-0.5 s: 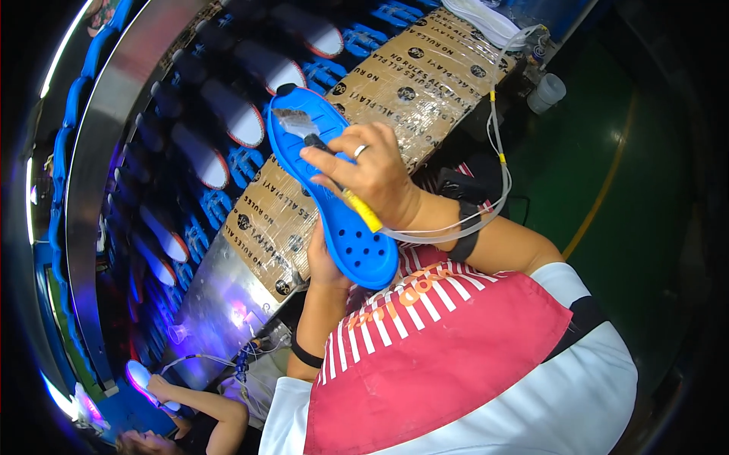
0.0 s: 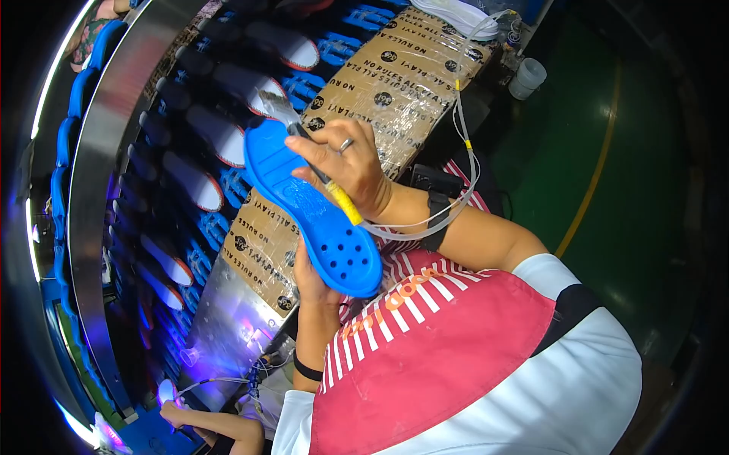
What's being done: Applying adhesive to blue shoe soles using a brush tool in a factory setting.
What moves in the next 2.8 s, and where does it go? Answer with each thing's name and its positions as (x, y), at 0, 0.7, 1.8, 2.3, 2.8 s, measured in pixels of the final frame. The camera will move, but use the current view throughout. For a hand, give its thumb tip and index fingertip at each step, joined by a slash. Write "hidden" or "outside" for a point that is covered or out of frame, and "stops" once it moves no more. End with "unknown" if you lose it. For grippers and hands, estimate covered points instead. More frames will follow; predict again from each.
blue shoe sole: (310, 210) (283, 233) (284, 195) (260, 202) (246, 204)
glue brush with black and yellow handle: (313, 159) (382, 120) (305, 261) (314, 261) (321, 262)
left hand: (301, 234)/(328, 215) (247, 253)/(278, 210) (266, 247)/(293, 196) (246, 254)/(284, 190) (233, 254)/(259, 191)
right hand: (298, 174)/(295, 140) (371, 123)/(364, 103) (293, 261)/(284, 245) (299, 265)/(279, 252) (315, 277)/(296, 262)

